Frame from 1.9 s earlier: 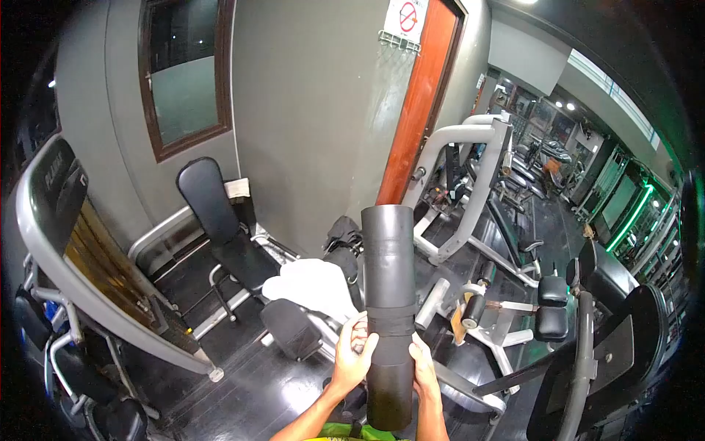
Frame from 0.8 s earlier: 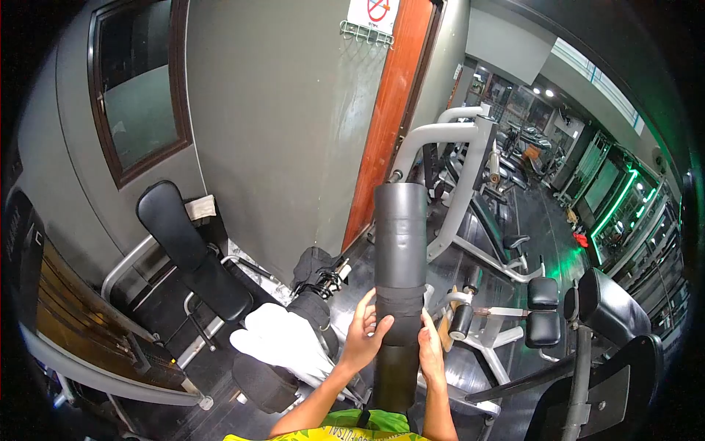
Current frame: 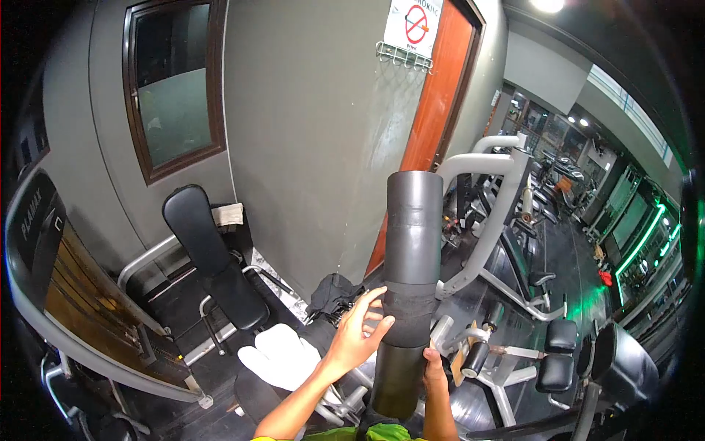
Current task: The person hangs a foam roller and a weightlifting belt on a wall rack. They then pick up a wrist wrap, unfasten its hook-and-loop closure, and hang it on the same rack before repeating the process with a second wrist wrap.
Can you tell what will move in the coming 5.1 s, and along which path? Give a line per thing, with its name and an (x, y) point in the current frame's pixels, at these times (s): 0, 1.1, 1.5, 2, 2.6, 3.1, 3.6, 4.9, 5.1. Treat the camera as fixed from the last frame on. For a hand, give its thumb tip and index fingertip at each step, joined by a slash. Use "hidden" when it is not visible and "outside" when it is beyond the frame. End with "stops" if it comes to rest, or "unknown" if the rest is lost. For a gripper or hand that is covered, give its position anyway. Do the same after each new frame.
black foam roller: (409, 302) (418, 93) (407, 58) (399, 55) (397, 72) (399, 74) (398, 73) (390, 76) (393, 74)
left hand: (391, 320)/(381, 289) (409, 119)/(401, 104) (400, 71)/(396, 59) (391, 72)/(384, 59) (387, 90)/(379, 78) (387, 81)/(381, 62) (390, 83)/(380, 64) (367, 112)/(354, 91) (368, 112)/(354, 91)
right hand: (426, 350)/(410, 323) (427, 121)/(425, 108) (412, 82)/(418, 70) (396, 81)/(409, 68) (389, 100)/(397, 89) (390, 102)/(402, 91) (396, 96)/(410, 86) (403, 92)/(406, 88) (405, 94)/(408, 91)

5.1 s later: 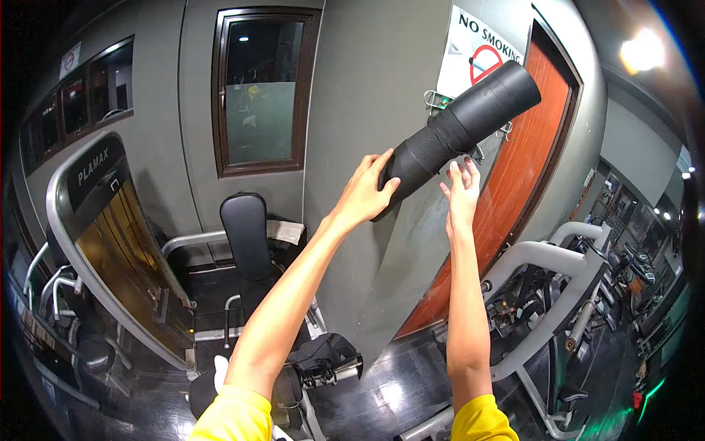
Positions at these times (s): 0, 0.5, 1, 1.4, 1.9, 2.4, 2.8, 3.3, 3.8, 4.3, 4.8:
black foam roller: (448, 135) (432, 147) stops
black weightlifting belt: (203, 397) (203, 397) (203, 397) (203, 397) (203, 397) (211, 402) (198, 403) (154, 402) (145, 411) (133, 408) (125, 390)
left hand: (396, 181)/(388, 150) (348, 216)/(342, 190) (243, 354)/(244, 345) (202, 390)/(203, 385) (196, 408)/(186, 397) (202, 406)/(202, 405) (184, 402)/(187, 402) (142, 405)/(144, 406) (130, 415)/(130, 411) (119, 410)/(120, 407) (111, 398)/(111, 392)
right hand: (454, 164)/(465, 160) (445, 213)/(448, 204) (370, 319)/(368, 314) (303, 360)/(300, 357) (260, 385)/(259, 383) (229, 402)/(223, 389) (233, 404)/(225, 390) (230, 399)/(226, 389) (225, 398)/(223, 385) (183, 421)/(178, 407) (167, 419)/(159, 396)

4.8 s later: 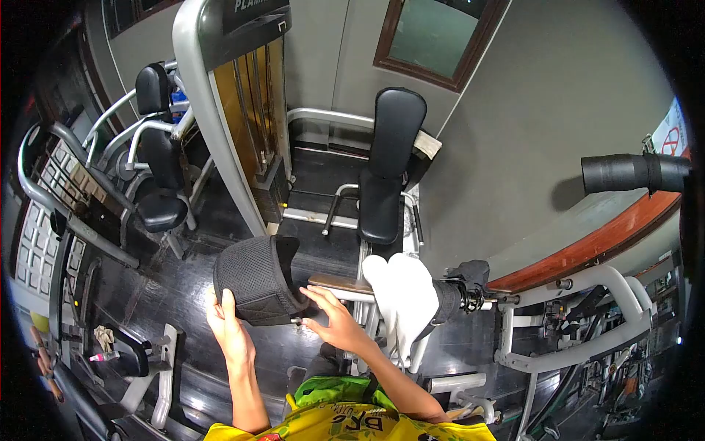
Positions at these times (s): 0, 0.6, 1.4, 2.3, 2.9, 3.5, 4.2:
black weightlifting belt: (259, 281) (279, 267) (273, 274) (194, 215) (290, 281) (452, 398) (500, 398)
left hand: (226, 292)/(225, 280) (269, 291)/(256, 263) (264, 308)/(237, 261) (81, 227)/(103, 202) (122, 277)/(151, 268) (409, 430)/(442, 401) (493, 364)/(495, 377)
right hand: (304, 322)/(303, 290) (315, 287)/(317, 266) (341, 305)/(337, 262) (280, 312)/(293, 310) (350, 401)/(357, 399) outside outside

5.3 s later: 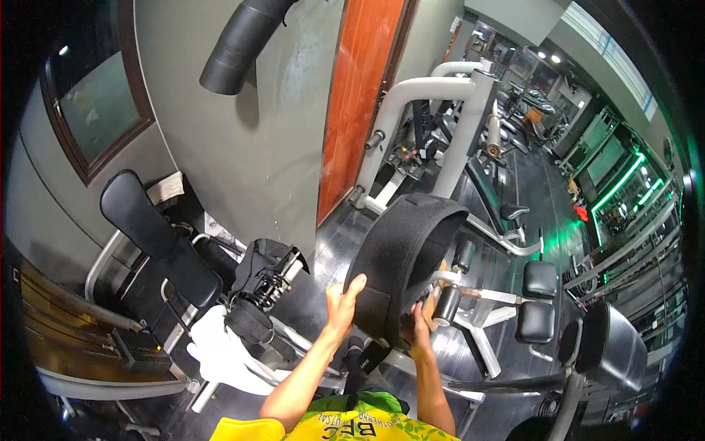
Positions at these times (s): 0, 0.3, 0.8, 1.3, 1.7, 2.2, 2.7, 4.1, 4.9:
black weightlifting belt: (399, 268) (395, 232) (392, 215) (386, 211) (393, 212) (371, 203) (371, 193) (368, 197) (377, 204)
left hand: (361, 280)/(364, 290) (364, 227)/(369, 237) (379, 202)/(382, 209) (367, 201)/(371, 204) (382, 204)/(381, 208) (356, 189)/(354, 196) (353, 186)/(357, 190) (361, 195)/(357, 202) (379, 210)/(381, 219)
right hand: (420, 302)/(400, 304) (418, 302)/(386, 295) (402, 263)/(401, 256) (401, 247)/(396, 238) (405, 247)/(400, 236) (417, 283)/(410, 265) (478, 194)/(458, 193) (408, 193)/(401, 193) (409, 186)/(399, 183)

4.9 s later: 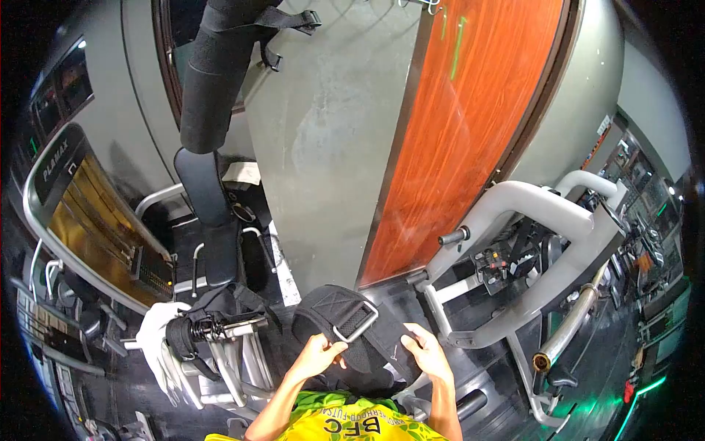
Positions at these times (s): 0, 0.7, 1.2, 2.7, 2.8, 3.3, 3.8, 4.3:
black weightlifting belt: (347, 336) (353, 342) (325, 328) (336, 350) (341, 349) (338, 347) (352, 348) (359, 349)
left hand: (345, 344)/(343, 353) (361, 366)/(359, 362) (340, 353)/(337, 352) (342, 342)/(343, 342) (344, 340)/(343, 340) (338, 320)/(351, 330) (346, 324)/(359, 329) (351, 317)/(355, 324)
right hand: (401, 340)/(396, 328) (390, 336)/(391, 318) (362, 318)/(364, 317) (468, 129)/(468, 133) (469, 131)/(469, 135) (490, 105)/(491, 111) (478, 80)/(477, 85) (444, 85)/(443, 90)

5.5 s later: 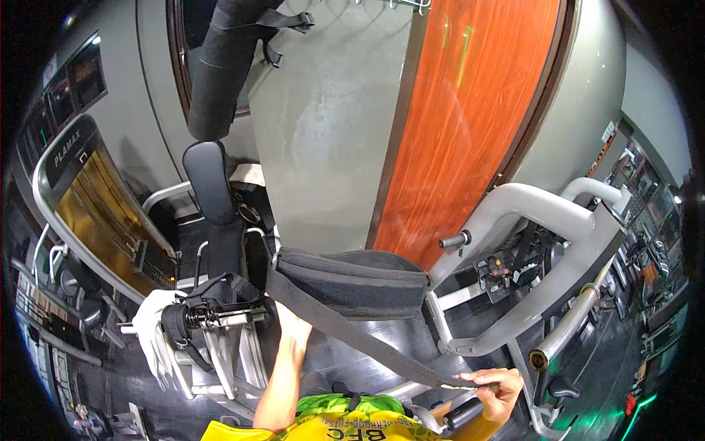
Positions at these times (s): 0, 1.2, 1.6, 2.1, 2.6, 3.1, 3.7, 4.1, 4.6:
black weightlifting belt: (350, 287) (343, 309) (342, 306) (324, 295) (349, 287) (353, 228) (356, 115) (352, 86) (345, 76)
left hand: (267, 286)/(296, 273) (275, 307)/(302, 299) (340, 334)/(338, 342) (371, 342)/(362, 329) (359, 260)/(351, 235) (348, 169)/(335, 168) (370, 118)/(360, 44) (346, 60)/(334, 13) (301, 32)/outside
right hand: (475, 390)/(471, 379) (438, 333)/(442, 320) (390, 321)/(392, 314) (381, 279)/(382, 273) (375, 243)/(378, 235) (379, 173)/(376, 162) (384, 28)/(375, 48) outside/(348, 11) outside

